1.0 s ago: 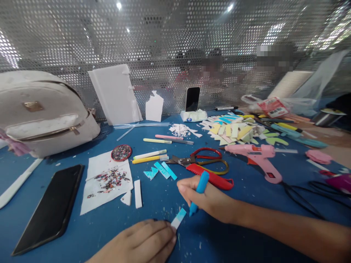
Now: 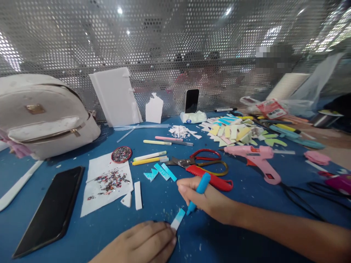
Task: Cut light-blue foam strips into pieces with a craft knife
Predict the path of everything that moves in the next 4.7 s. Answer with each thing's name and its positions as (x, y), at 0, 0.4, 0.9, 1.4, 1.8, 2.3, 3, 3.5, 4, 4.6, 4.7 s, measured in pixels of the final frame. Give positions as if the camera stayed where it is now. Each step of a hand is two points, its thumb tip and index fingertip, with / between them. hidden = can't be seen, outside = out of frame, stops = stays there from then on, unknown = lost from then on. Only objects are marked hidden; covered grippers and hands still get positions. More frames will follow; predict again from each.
blue marker pen: (199, 194) (204, 188) (193, 188) (194, 189) (197, 195) (192, 195) (197, 197) (196, 198) (195, 198) (192, 196) (196, 197)
white foam strip with blue end: (178, 220) (178, 220) (183, 228) (179, 220) (169, 210) (174, 214) (180, 219) (180, 218) (175, 213) stops
left hand: outside/(181, 239) outside/(184, 238) (166, 256)/(176, 245) (163, 254)/(174, 239) (160, 256)/(175, 235) (156, 253)/(173, 235) (159, 259)/(174, 235) (162, 255)/(175, 234) (159, 250)/(173, 231) (159, 253)/(174, 231) (158, 253)/(174, 231)
right hand: (175, 183)/(191, 199) (177, 185)/(183, 187) (178, 189)/(171, 182) (179, 188)/(169, 181) (182, 184)/(183, 197) (177, 188)/(183, 200) (178, 185)/(188, 203) (178, 187)/(188, 206) (177, 187)/(187, 205) stops

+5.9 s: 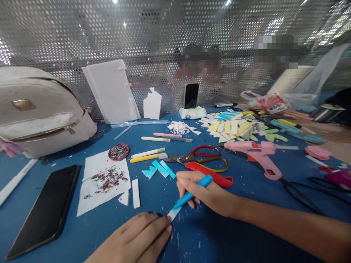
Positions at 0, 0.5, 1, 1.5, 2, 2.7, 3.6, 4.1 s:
right hand: (176, 180)/(185, 200) (178, 178)/(186, 201) (177, 177)/(186, 200) (178, 175)/(187, 199) (179, 173)/(188, 198) (180, 171)/(187, 195) (178, 176)/(185, 195) (176, 183)/(185, 202)

